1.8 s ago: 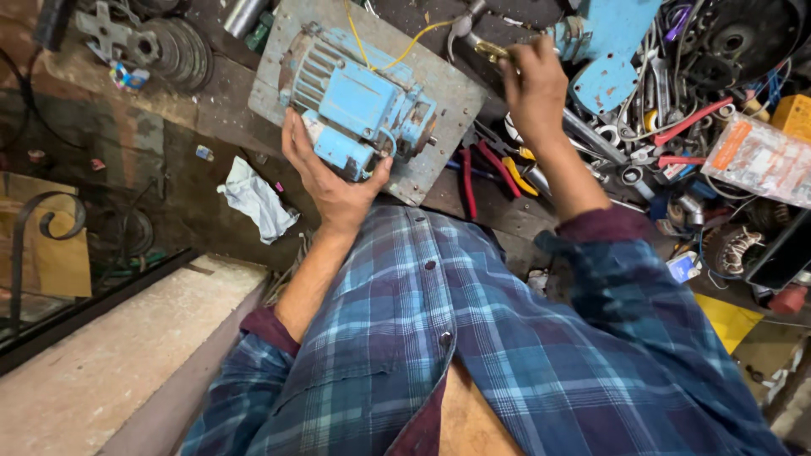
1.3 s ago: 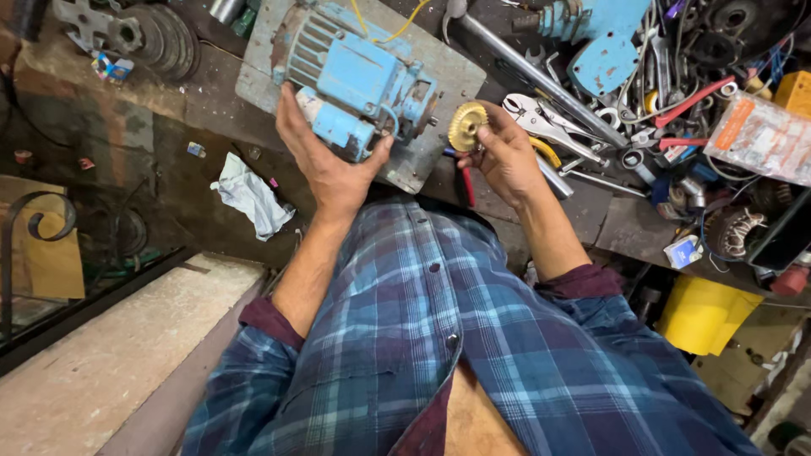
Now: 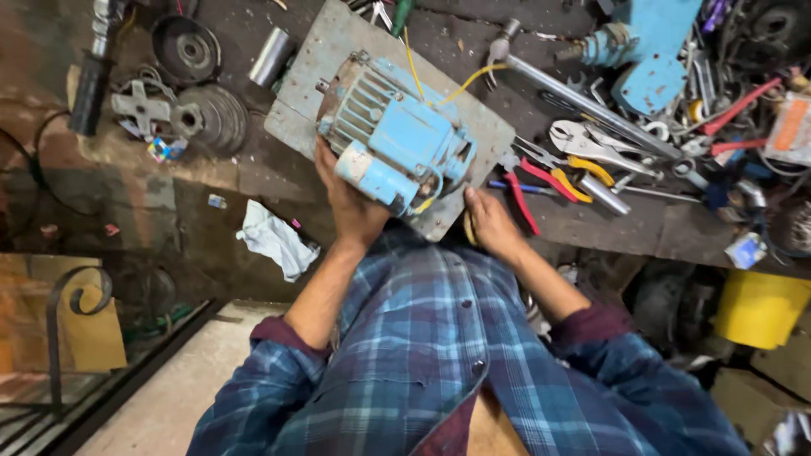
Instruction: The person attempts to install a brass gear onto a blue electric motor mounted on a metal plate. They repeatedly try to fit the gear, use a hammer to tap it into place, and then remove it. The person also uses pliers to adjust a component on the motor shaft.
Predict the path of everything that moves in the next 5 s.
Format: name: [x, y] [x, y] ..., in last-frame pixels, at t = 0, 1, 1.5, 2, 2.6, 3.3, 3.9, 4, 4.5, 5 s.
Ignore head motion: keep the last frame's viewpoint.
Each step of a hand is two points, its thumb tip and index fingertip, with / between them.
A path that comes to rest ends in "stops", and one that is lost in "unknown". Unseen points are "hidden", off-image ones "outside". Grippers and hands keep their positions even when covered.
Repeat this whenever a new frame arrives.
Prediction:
brass gear: [469, 227] [457, 233] [467, 228] [524, 182] [519, 160] [492, 177] [498, 160] [499, 161] [494, 166] [487, 180]
blue electric motor on metal plate: [395, 133] [402, 64] stops
left hand: [402, 186]/[340, 141] [445, 248]/[455, 221] [462, 249]/[461, 214] [462, 203]/[446, 178] [446, 177]/[439, 170] [443, 189]/[428, 187] [444, 185]/[439, 177] [440, 181]/[437, 174] [442, 182]/[431, 173] [440, 171]/[424, 174]
right hand: [470, 193]/[464, 209] [436, 246]/[470, 225] [444, 244]/[487, 224] [497, 193]/[548, 166] [499, 175]/[545, 144] [471, 189]/[516, 168] [475, 168]/[519, 152] [476, 165]/[519, 154] [475, 167]/[519, 154] [462, 184]/[512, 174]

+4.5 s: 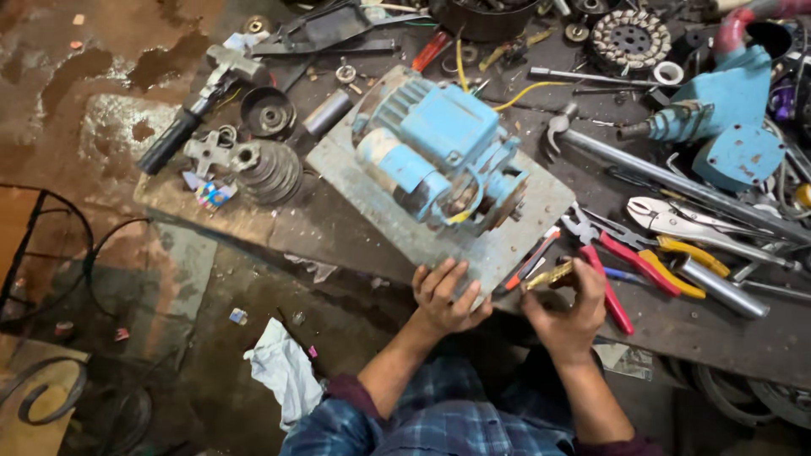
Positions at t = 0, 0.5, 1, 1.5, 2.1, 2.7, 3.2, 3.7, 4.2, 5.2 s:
brass gear: [550, 275] [541, 286] [543, 275] [550, 264] [551, 269] [547, 336] [566, 345] [537, 276] hidden hidden
blue electric motor on metal plate: [440, 158] [440, 158] [440, 158] [440, 158] [440, 158] [440, 158] [440, 158] [440, 158] [418, 160] [370, 175]
left hand: [490, 295]/[476, 278] [486, 286]/[469, 279] [498, 276]/[481, 268] [501, 314]/[472, 271] [535, 319]/[510, 269] [544, 299]/[516, 246] [520, 224]/[486, 172] [438, 136]/[417, 95] [442, 133]/[400, 95] [402, 126]/[341, 82]
right hand: [527, 283]/[578, 255] [515, 296]/[576, 272] [521, 290]/[585, 263] [530, 281]/[592, 251] [537, 289]/[592, 258] [537, 348]/[588, 324] [559, 355]/[600, 330] [536, 295]/[546, 263] [511, 232]/[498, 249] [465, 210]/[470, 228]

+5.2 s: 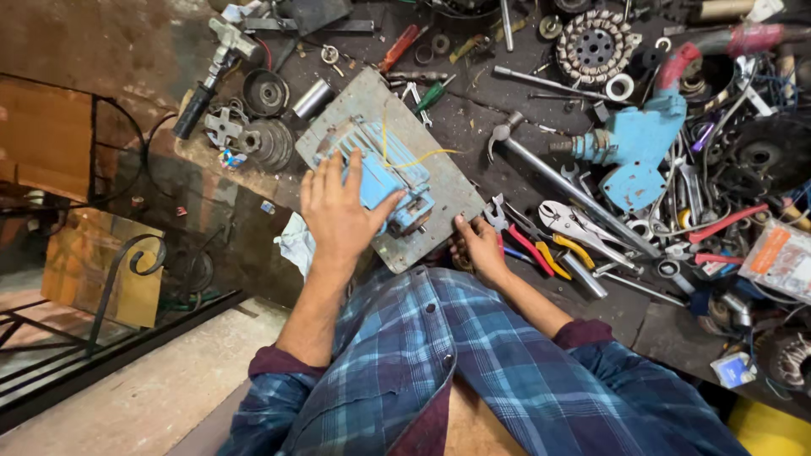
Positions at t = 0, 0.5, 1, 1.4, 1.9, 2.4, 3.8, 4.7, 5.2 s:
brass gear: hidden hidden [474, 255] [474, 255] [461, 249] [456, 241] [426, 223] [413, 239] [415, 247]
blue electric motor on metal plate: [380, 175] [378, 154] [393, 159] [389, 152] [380, 147] stops
short dark steel shaft: hidden [479, 203] [484, 194] [487, 187] [511, 188] stops
orange and black utility knife: [533, 297] [533, 297] [533, 297] [533, 297] [533, 297] [449, 220] [467, 229] stops
left hand: [402, 189]/[354, 144] [364, 137]/[327, 90] [397, 144]/[354, 103] [411, 152]/[373, 108] [411, 189]/[376, 152] [417, 241]/[412, 231] [418, 217]/[416, 199] [407, 234]/[404, 224] [412, 241]/[407, 231]
right hand: [460, 215]/[461, 228] [441, 236]/[441, 235] [491, 203]/[491, 201] [502, 191]/[506, 182] [458, 262]/[473, 237] [457, 255]/[470, 237] [431, 225]/[434, 204] [453, 171]/[458, 167] [534, 140]/[538, 129]

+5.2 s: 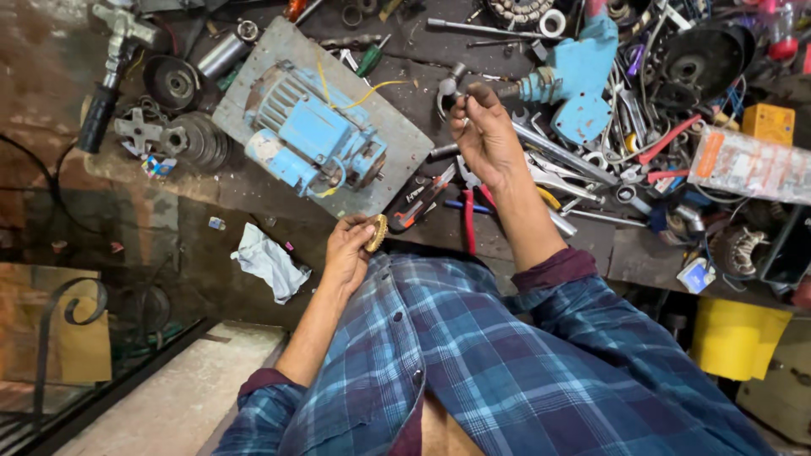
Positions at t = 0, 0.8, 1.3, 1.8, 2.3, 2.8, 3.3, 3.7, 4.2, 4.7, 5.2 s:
brass gear: [375, 233] [439, 238] [436, 232] [417, 214] [408, 178] [412, 177] [415, 174] [420, 171] [421, 176] [420, 173] [417, 170]
left hand: [370, 229]/[363, 219] [440, 231]/[434, 218] [438, 228]/[434, 216] [412, 209]/[407, 203] [396, 198]/[397, 180] [407, 194]/[402, 174] [405, 192]/[406, 175] [410, 193]/[407, 172] [416, 192]/[407, 172] [411, 192]/[407, 171] [404, 189]/[406, 171]
right hand: [471, 100]/[473, 87] [642, 283]/[648, 283] [669, 285]/[673, 286] [412, 231]/[428, 185] [403, 197]/[420, 155] [408, 196]/[422, 156] [407, 195]/[429, 150] [409, 190]/[428, 151] stops

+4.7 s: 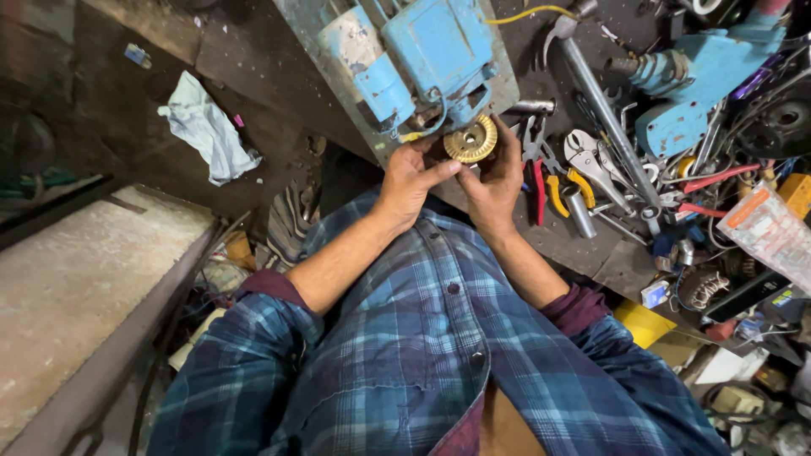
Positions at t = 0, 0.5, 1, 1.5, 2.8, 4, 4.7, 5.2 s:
left hand: [457, 166]/[457, 131] [449, 157]/[454, 128] [461, 157]/[463, 130] [462, 156]/[459, 127] [472, 154]/[466, 139] [472, 158]/[464, 134] [474, 151]/[468, 130] [474, 150]/[467, 123]
right hand: [455, 163]/[493, 117] [454, 157]/[495, 116] [455, 153]/[502, 116] [456, 150]/[509, 116] [459, 147]/[508, 116] [455, 148]/[509, 112] [461, 147]/[509, 108] [453, 144]/[510, 106]

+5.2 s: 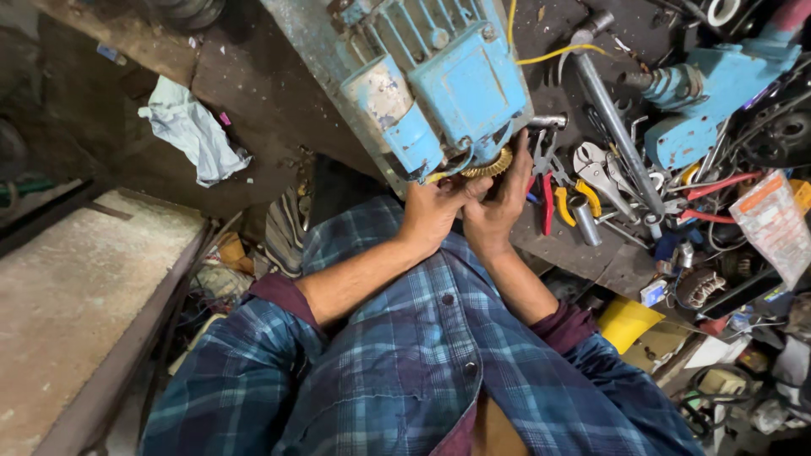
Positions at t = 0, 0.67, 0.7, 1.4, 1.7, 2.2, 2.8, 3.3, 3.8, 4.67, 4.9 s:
brass gear: [488, 163] [488, 185] [488, 186] [519, 254] [535, 227] [513, 225] [525, 223] [502, 255] [513, 288] [516, 318] [518, 321]
left hand: [485, 183]/[476, 152] [475, 213]/[478, 178] [473, 215]/[476, 179] [448, 314]/[473, 346] [469, 254]/[502, 272] [480, 216]/[516, 225] [486, 231]/[514, 241] [415, 255]/[424, 253] [416, 267]/[422, 265] [461, 273]/[499, 289] [472, 253]/[510, 264]
right hand: [461, 173]/[522, 137] [460, 186]/[530, 156] [459, 191]/[531, 161] [482, 244]/[569, 262] [492, 221]/[580, 235] [466, 220]/[558, 235] [485, 224]/[556, 223] [467, 245]/[538, 264] [479, 277]/[542, 295] [491, 307]/[543, 327] [492, 311]/[544, 328]

